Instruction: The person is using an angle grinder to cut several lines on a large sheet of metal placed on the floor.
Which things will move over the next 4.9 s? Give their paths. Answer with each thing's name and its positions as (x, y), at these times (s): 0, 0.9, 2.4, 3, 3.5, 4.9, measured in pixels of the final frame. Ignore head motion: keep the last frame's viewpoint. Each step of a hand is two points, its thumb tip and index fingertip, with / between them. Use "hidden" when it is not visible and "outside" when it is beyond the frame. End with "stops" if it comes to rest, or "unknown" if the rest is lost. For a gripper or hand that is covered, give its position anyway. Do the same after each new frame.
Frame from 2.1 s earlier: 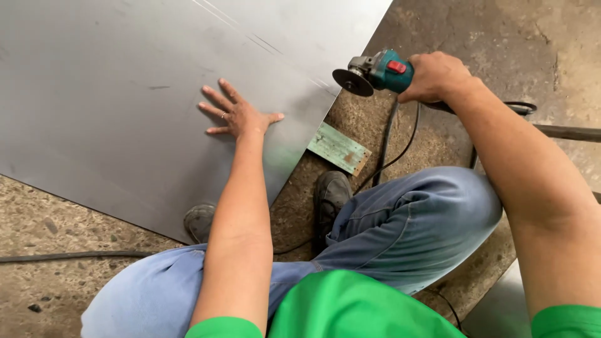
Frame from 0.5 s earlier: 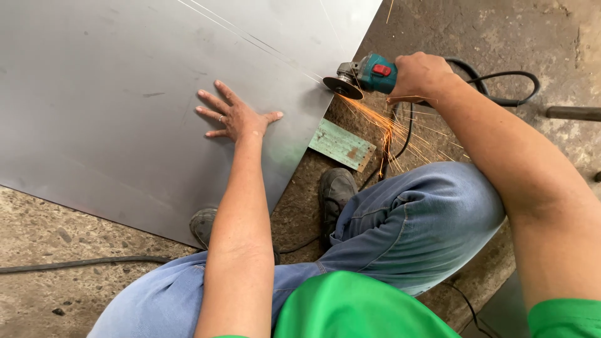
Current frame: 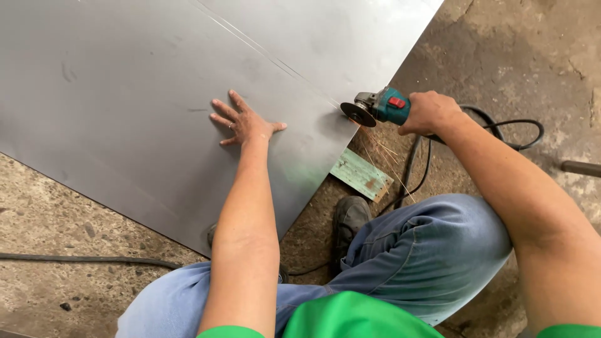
teal corded angle grinder: (391, 107) (394, 108) (376, 95) (396, 111) (400, 112) (383, 102)
right hand: (402, 134)/(414, 112) (406, 135)/(419, 112) (387, 125)/(399, 101) (408, 137)/(420, 113) (412, 142)/(424, 118) (396, 131)/(407, 109)

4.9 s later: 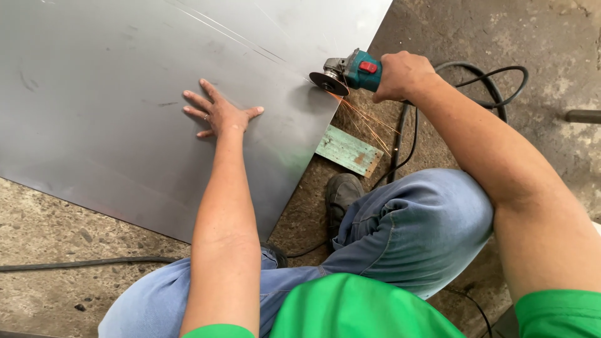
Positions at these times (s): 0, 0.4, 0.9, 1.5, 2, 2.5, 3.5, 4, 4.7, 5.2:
teal corded angle grinder: (362, 72) (376, 79) (375, 82) (377, 82) (368, 78) (372, 82) (361, 75) (347, 67) (353, 70) (355, 72)
right hand: (379, 102)/(389, 77) (392, 109)/(401, 85) (390, 110)/(401, 83) (392, 111)/(404, 84) (382, 108)/(394, 81) (385, 110)/(396, 83) (374, 105)/(386, 76) (360, 98)/(372, 72) (367, 99)/(378, 74) (368, 102)/(380, 75)

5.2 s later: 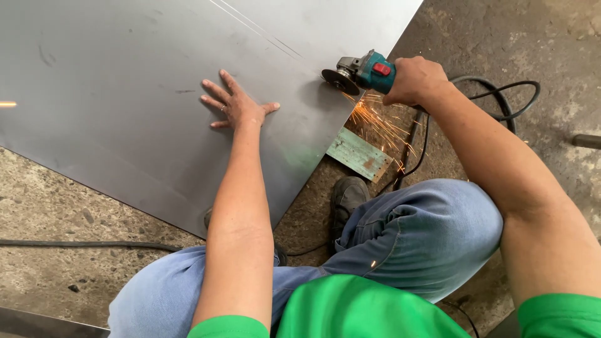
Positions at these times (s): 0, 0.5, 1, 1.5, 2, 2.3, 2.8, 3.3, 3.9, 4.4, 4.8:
teal corded angle grinder: (377, 74) (362, 63) (351, 57) (364, 66) (370, 68) (370, 66) (350, 53) (350, 52) (370, 65) (370, 66) (356, 53)
right hand: (388, 105)/(401, 79) (374, 96)/(388, 71) (365, 88)/(378, 64) (374, 97)/(388, 71) (377, 100)/(393, 74) (380, 99)/(393, 74) (364, 85)/(375, 62) (362, 84)/(374, 58) (378, 97)/(392, 72) (381, 95)/(392, 72) (367, 85)/(379, 59)

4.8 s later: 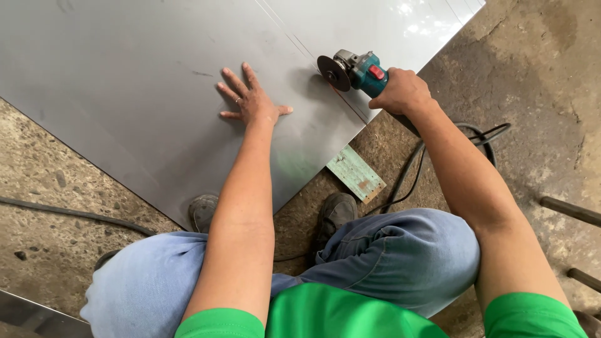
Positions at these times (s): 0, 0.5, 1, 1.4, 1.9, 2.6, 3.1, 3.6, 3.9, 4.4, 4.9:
teal corded angle grinder: (370, 76) (353, 56) (367, 73) (377, 84) (378, 84) (351, 56) (374, 54) (378, 69) stops
right hand: (374, 107)/(389, 87) (356, 89)/(372, 69) (370, 103)/(384, 84) (379, 114)/(393, 94) (381, 114)/(397, 94) (355, 88)/(371, 69) (369, 80)/(385, 69) (380, 98)/(400, 79) (376, 99)/(390, 79) (380, 99)/(391, 77) (383, 100)/(395, 79)

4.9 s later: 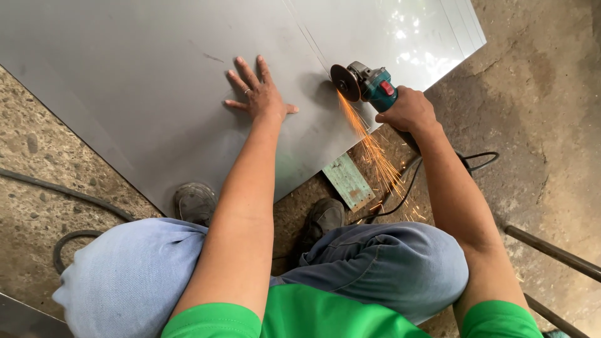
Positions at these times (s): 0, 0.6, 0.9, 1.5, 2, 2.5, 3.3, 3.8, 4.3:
teal corded angle grinder: (380, 91) (379, 92) (377, 90) (373, 82) (369, 78) (370, 83) (364, 75) (365, 75) (356, 59)
right hand: (380, 121)/(393, 102) (379, 122)/(393, 104) (378, 120)/(392, 103) (373, 114)/(389, 97) (370, 109)/(385, 94) (371, 114)/(385, 98) (365, 107)/(380, 93) (367, 106)/(382, 91) (357, 91)/(374, 76)

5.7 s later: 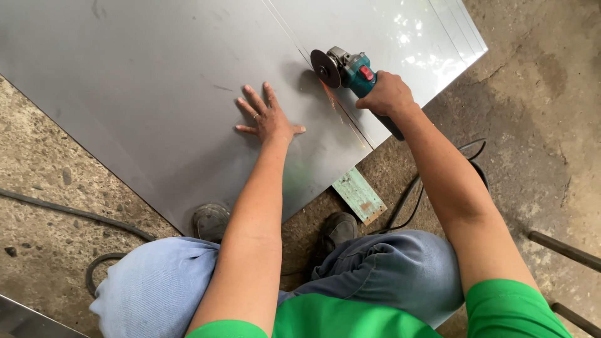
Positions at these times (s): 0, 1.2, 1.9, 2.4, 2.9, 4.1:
teal corded angle grinder: (360, 77) (356, 69) (357, 69) (357, 72) (348, 49) outside
left hand: (302, 133)/(264, 82) (302, 132)/(264, 81) (303, 133)/(264, 83) (302, 133)/(264, 83) (289, 114)/(250, 53) (284, 114)/(246, 57)
right hand: (360, 106)/(375, 89) (358, 100)/(373, 82) (357, 102)/(373, 81) (359, 102)/(374, 84) (350, 85)/(366, 69) (295, 27)/(312, 10)

